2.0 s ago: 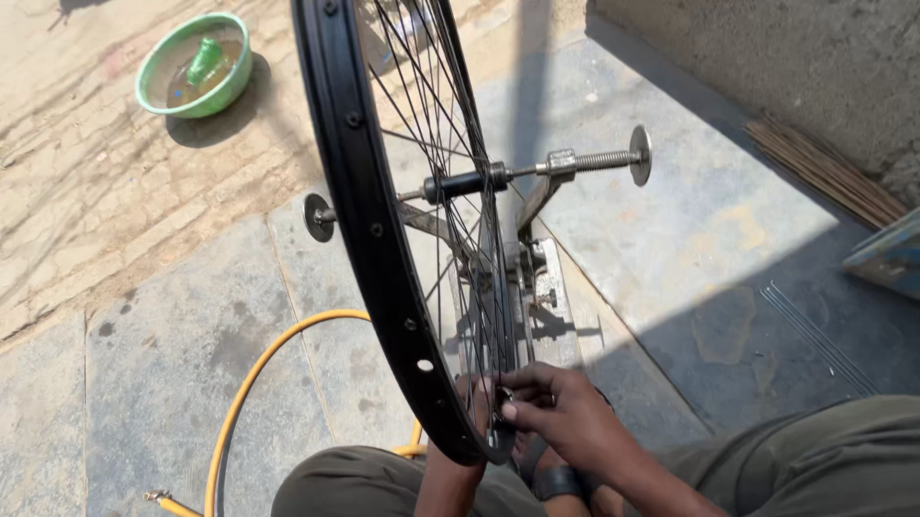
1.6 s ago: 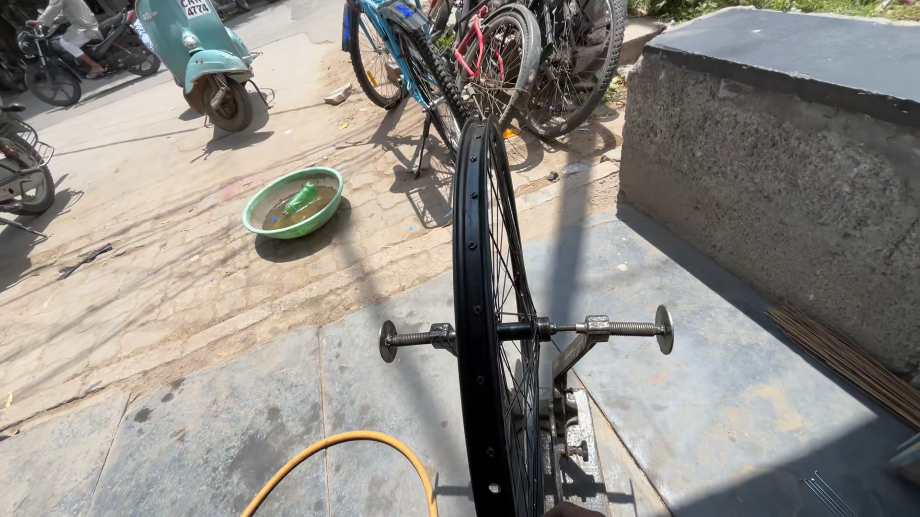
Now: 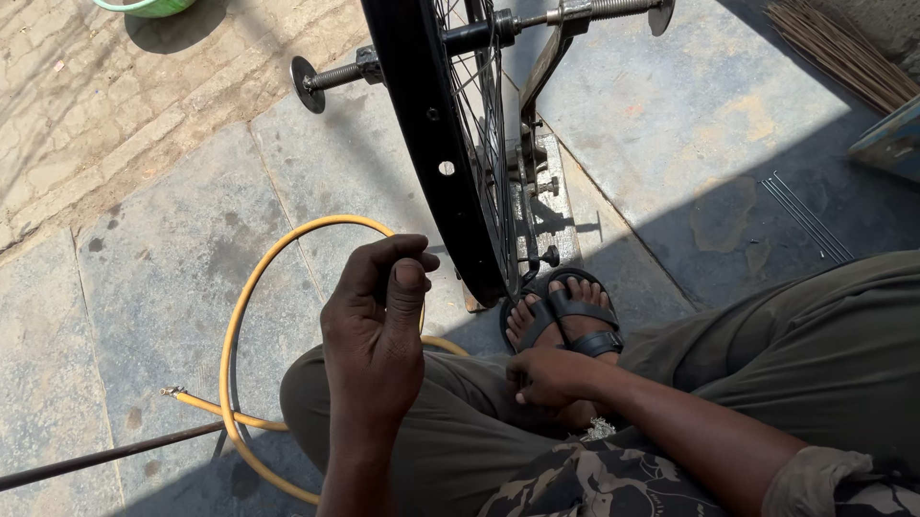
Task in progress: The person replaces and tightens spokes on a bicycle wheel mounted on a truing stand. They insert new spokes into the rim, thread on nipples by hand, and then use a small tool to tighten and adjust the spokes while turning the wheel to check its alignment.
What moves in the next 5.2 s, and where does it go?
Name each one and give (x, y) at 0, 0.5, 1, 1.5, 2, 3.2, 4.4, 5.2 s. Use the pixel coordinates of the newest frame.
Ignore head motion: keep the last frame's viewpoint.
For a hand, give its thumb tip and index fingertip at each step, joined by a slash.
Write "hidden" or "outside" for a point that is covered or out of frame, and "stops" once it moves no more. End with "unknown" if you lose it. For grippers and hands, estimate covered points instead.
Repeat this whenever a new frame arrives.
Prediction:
black spoked bicycle wheel: (446, 122) (439, 134) (441, 138) (473, 146) (466, 139) (447, 134) (445, 124) (441, 121)
left hand: (420, 268)/(427, 253) (476, 286)/(463, 283) (552, 454)/(557, 433) (532, 450)/(512, 401) (483, 276)/(414, 231) (477, 344)/(457, 315) (510, 304)/(504, 293) (467, 300)/(459, 286)
right hand: (520, 402)/(517, 389) (555, 392)/(546, 387) (560, 395)/(551, 388) (564, 391)/(558, 387) (568, 387)/(560, 384) (573, 403)/(559, 390) (556, 374)/(551, 372) (565, 383)/(553, 379)

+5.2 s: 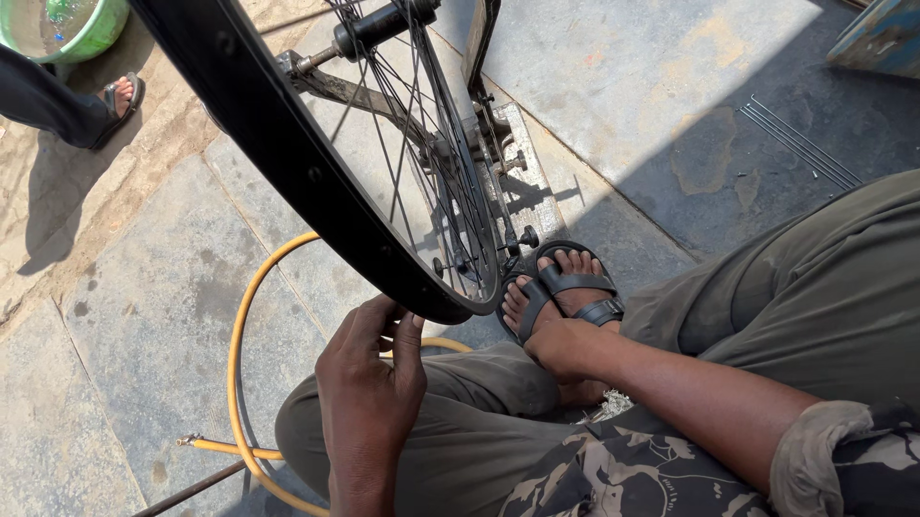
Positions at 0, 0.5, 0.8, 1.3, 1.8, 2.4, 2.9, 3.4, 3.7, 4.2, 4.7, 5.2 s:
black spoked bicycle wheel: (352, 129) (359, 127) (358, 126) (356, 129) (348, 134) (349, 133) (311, 134) (304, 171) (301, 168) (293, 159) (284, 163) (290, 176)
left hand: (414, 315)/(405, 302) (380, 294)/(369, 280) (367, 284)/(356, 268) (429, 303)/(414, 289) (459, 342)/(447, 322) (475, 329)/(453, 313) (421, 199)/(421, 184) (448, 204)/(446, 176) (446, 206)/(449, 185) (415, 210)/(443, 218) (335, 194)/(352, 164) (430, 246)/(413, 227)
right hand: (555, 366)/(543, 363) (558, 367)/(540, 363) (554, 364)/(542, 362) (556, 366)/(544, 365) (560, 371)/(544, 366) (563, 372)/(547, 367) (548, 333)/(523, 286) (548, 350)/(540, 351) (548, 321)/(535, 306) (546, 293)/(544, 294) stops

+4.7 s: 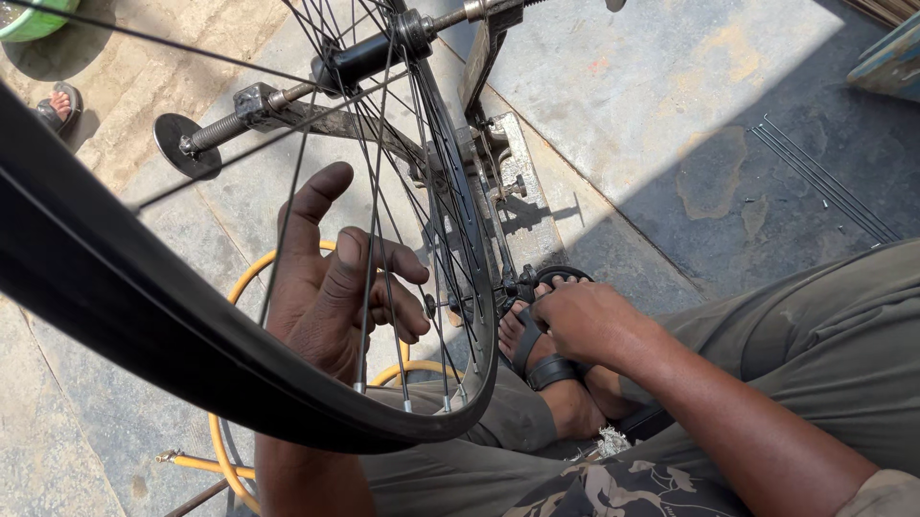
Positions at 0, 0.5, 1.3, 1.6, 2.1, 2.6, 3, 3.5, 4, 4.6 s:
black spoked bicycle wheel: (287, 194) (292, 199) (298, 190) (365, 186) (389, 182) (332, 184) (334, 176) (357, 182) (395, 161) (372, 165)
round metal spoke wrench: hidden hidden (562, 255) (569, 257) (575, 259) (537, 262) (523, 274) (546, 261) (563, 261) (559, 246)
left hand: (344, 235)/(359, 190) (439, 278)/(421, 256) (428, 253)/(446, 233) (445, 246)/(453, 230) (447, 244)/(456, 235) (433, 244)/(450, 228) (434, 242)/(451, 225) (443, 245)/(454, 231) (466, 288)/(463, 267) (451, 248)/(463, 240)
right hand: (553, 324)/(544, 322) (547, 324)/(545, 325) (564, 248)/(542, 231) (569, 257)/(544, 240) (570, 254)/(544, 246) (535, 255)/(523, 245) (527, 265)/(519, 256) (550, 261)/(525, 253) (564, 266)/(535, 258) (562, 238)/(544, 230)

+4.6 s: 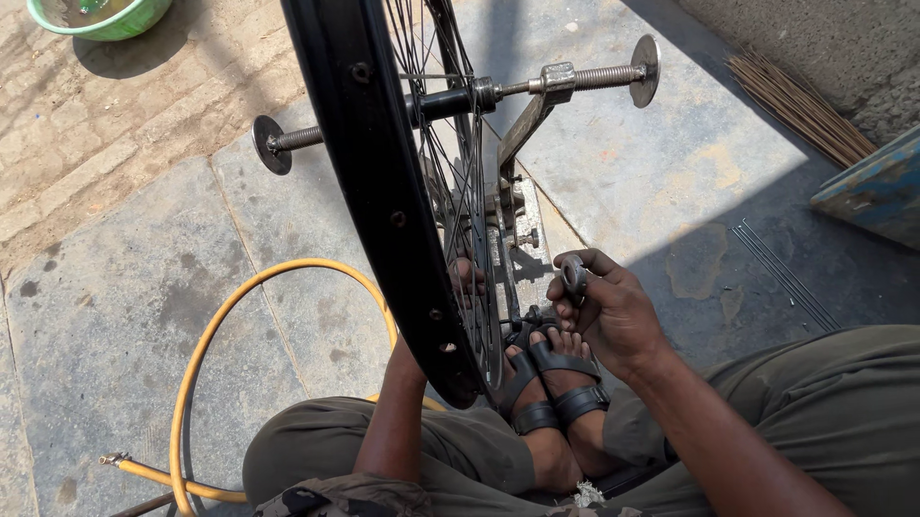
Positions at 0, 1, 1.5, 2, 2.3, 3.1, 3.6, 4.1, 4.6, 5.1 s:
black spoked bicycle wheel: (410, 180) (404, 185) (392, 193) (401, 194) (412, 193) (406, 185) (365, 167) (366, 177) (372, 184) (385, 183)
round metal spoke wrench: (574, 279) (504, 317) (500, 324) (498, 329) (498, 329) (503, 322) (462, 312) (486, 331) (491, 332) (499, 313)
left hand: (469, 267)/(478, 262) (487, 275)/(466, 255) (454, 297)/(469, 291) (489, 315)/(505, 316) (506, 345)/(508, 315) (490, 321)/(479, 316) (463, 310)/(456, 287) (475, 325)/(489, 307) (497, 331)/(485, 324) (498, 316)/(478, 307)
right hand: (577, 272)/(561, 263) (504, 317)/(502, 301) (500, 323)/(499, 309) (496, 342)/(501, 324) (518, 330)/(512, 318) (506, 312)/(512, 314) (516, 338)/(505, 314) (517, 343)/(507, 316) stops

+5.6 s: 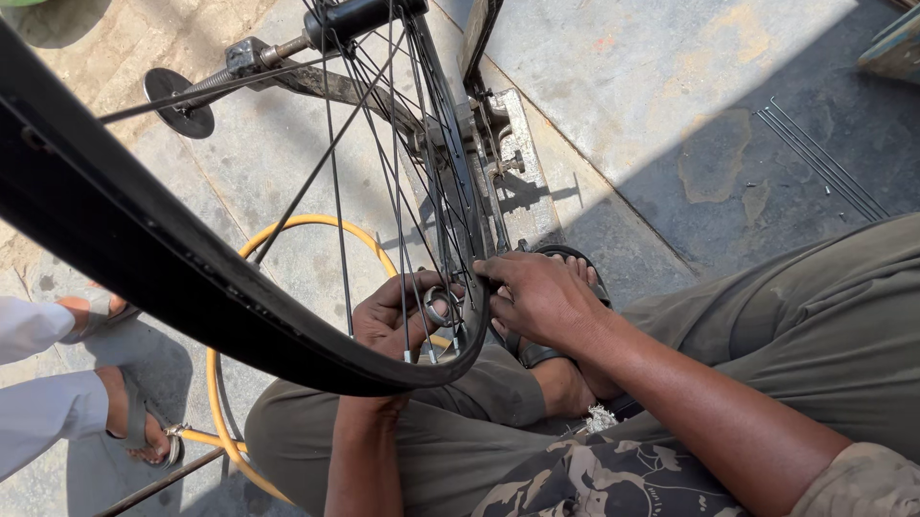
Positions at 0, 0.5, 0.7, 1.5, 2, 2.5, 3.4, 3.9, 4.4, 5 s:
black spoked bicycle wheel: (295, 158) (291, 166) (289, 175) (292, 170) (282, 171) (291, 168) (285, 181) (312, 152) (322, 126) (339, 193)
round metal spoke wrench: (440, 304) (452, 309) (454, 315) (469, 276) (436, 261) (449, 304) (466, 302) (459, 293) (488, 363) hidden
left hand: (445, 304)/(445, 279) (434, 313)/(462, 284) (452, 313)/(457, 292) (459, 281)/(447, 261) (429, 260)/(425, 247) (450, 304)/(450, 279) (494, 303)/(451, 306) (456, 287)/(440, 276) (442, 345)/(436, 334) (383, 309)/(365, 297)
right hand: (491, 297)/(480, 266) (494, 298)/(482, 267) (492, 299)/(481, 265) (494, 303)/(488, 274) (495, 302)/(485, 264) (497, 300)/(486, 260) (499, 297)/(490, 255) (503, 300)/(500, 249) (483, 399)/(479, 367) (524, 347)/(518, 302)

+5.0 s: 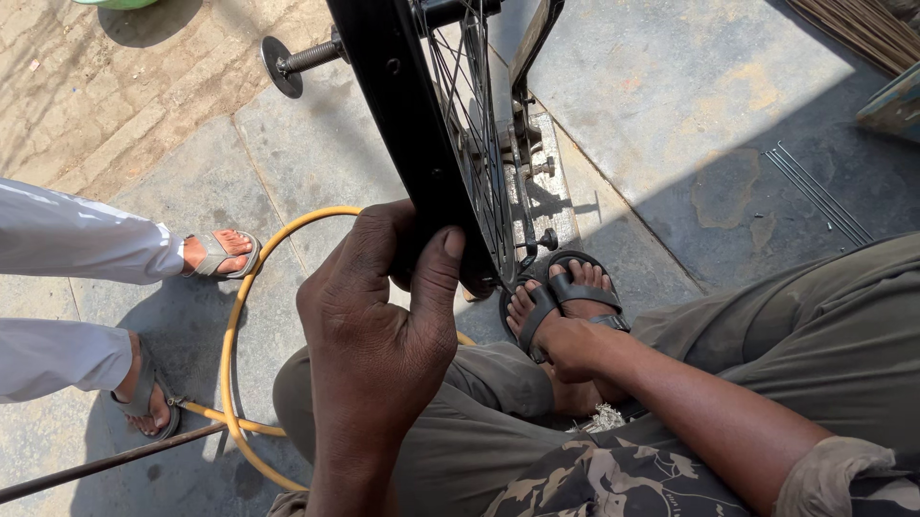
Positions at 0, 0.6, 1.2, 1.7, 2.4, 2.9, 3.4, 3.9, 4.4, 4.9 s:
black spoked bicycle wheel: (438, 122) (440, 118) (439, 117) (424, 119) (395, 100) (410, 77) (413, 89) (401, 99) stops
left hand: (457, 227)/(440, 218) (502, 299)/(493, 287) (464, 307)/(448, 303) (407, 289)/(349, 248) (251, 262)/(174, 227) (367, 239)/(314, 206) (433, 257)/(418, 237) (474, 308)/(472, 283) (499, 311)/(499, 291) (484, 311)/(483, 298)
right hand: (538, 344)/(537, 301) (548, 336)/(540, 278) (568, 360)/(560, 343) (566, 375)/(561, 373) (555, 345)/(527, 317) (562, 355)/(551, 357) (563, 360)/(555, 362) (563, 361)/(555, 362) (556, 354)/(549, 346) (539, 302)/(561, 260)

